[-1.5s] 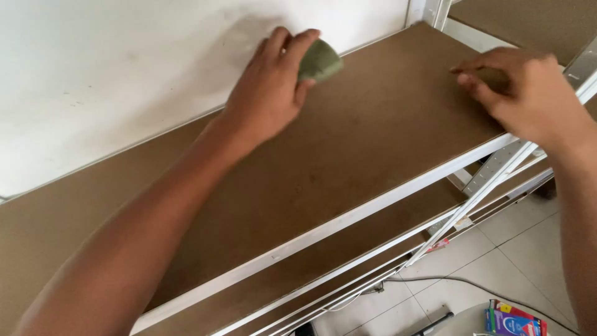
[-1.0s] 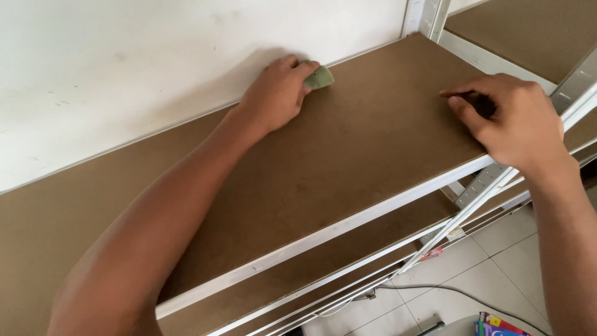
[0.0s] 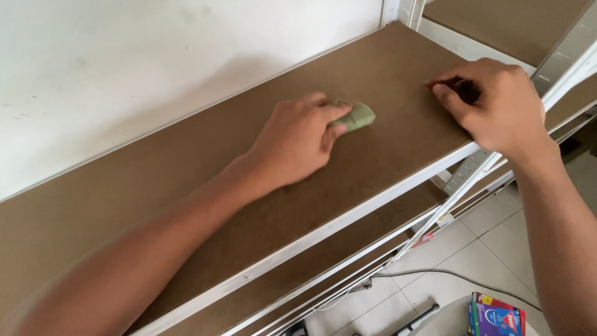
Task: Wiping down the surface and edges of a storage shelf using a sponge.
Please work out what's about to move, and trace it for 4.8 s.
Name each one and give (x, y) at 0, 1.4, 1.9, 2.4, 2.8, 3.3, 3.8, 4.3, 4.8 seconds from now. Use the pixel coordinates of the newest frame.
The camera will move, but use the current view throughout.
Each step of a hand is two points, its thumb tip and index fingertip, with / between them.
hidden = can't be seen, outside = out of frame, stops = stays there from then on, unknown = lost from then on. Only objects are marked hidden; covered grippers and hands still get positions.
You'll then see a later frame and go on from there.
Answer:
green sponge: (353, 117) (369, 116) (315, 59) (390, 114) (449, 165) (431, 152) (329, 55) (321, 81) (427, 171)
left hand: (338, 121)/(348, 108) (354, 122)/(360, 87) (300, 72)/(314, 49) (372, 122)/(386, 104) (428, 175)/(445, 155) (407, 159)/(421, 134) (309, 62)/(322, 37) (296, 88)/(306, 72) (399, 180)/(404, 161)
right hand: (446, 94)/(440, 82) (448, 100)/(445, 90) (459, 94)/(452, 91) (479, 90)/(462, 83) (483, 89)/(467, 85) (485, 91)/(467, 88) (494, 92)/(474, 86) stops

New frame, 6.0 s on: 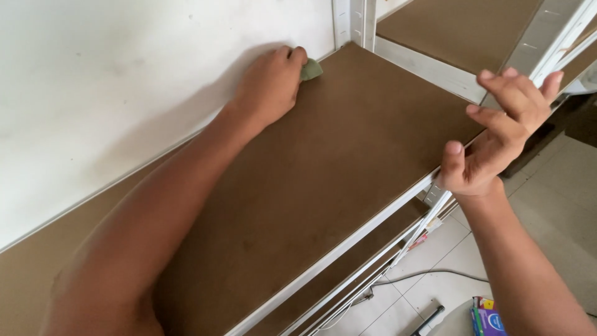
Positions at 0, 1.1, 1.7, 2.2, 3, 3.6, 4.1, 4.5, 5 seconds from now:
green sponge: (311, 69) (361, 99) (478, 196) (468, 169) (363, 56) (376, 49) (423, 73) (441, 80) (472, 98)
left hand: (291, 75)/(297, 63) (344, 107)/(340, 103) (447, 194)/(450, 186) (448, 185)/(453, 157) (348, 64)/(355, 48) (359, 58)/(366, 41) (417, 66)/(424, 57) (425, 95)/(430, 77) (460, 106)/(462, 92)
right hand: (457, 142)/(471, 119) (484, 138)/(526, 72) (482, 137)/(516, 81) (502, 145)/(526, 91) (496, 141)/(505, 92) (515, 135)/(574, 84) (514, 134)/(528, 82) (532, 129)/(495, 95) (530, 130)/(492, 106)

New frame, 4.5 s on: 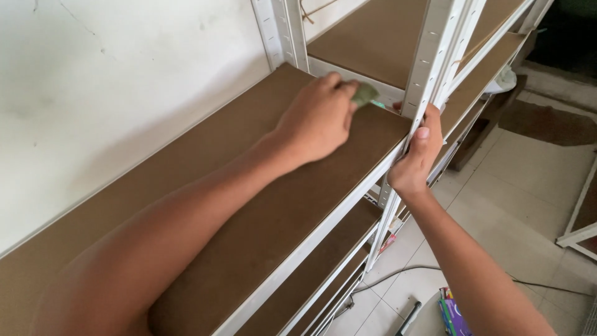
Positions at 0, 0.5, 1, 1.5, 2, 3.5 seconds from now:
green sponge: (362, 92) (384, 107) (373, 110) (368, 158) (282, 71) (307, 126)
left hand: (350, 107)/(353, 90) (374, 114)/(377, 101) (358, 102)/(381, 85) (348, 146)/(388, 135) (272, 80)/(274, 62) (291, 137)/(302, 114)
right hand: (431, 129)/(405, 102) (430, 130)/(404, 112) (425, 132)/(408, 112) (420, 138)/(400, 118) (416, 137)/(400, 116) (391, 146)/(394, 110)

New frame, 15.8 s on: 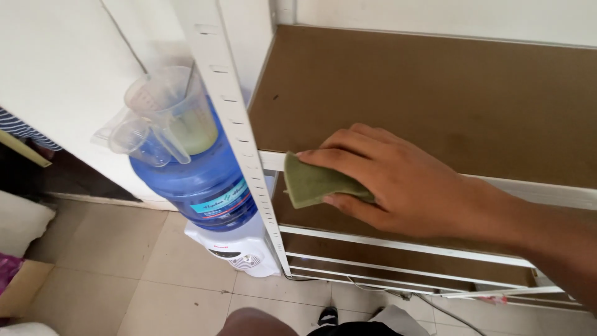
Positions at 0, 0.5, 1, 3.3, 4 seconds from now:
green sponge: (319, 182) (318, 156) (357, 129) (231, 130) (255, 160)
right hand: (331, 198)/(304, 157) (331, 169)/(305, 135) (379, 132)/(360, 91) (550, 289)/(537, 281) (305, 265)/(292, 246)

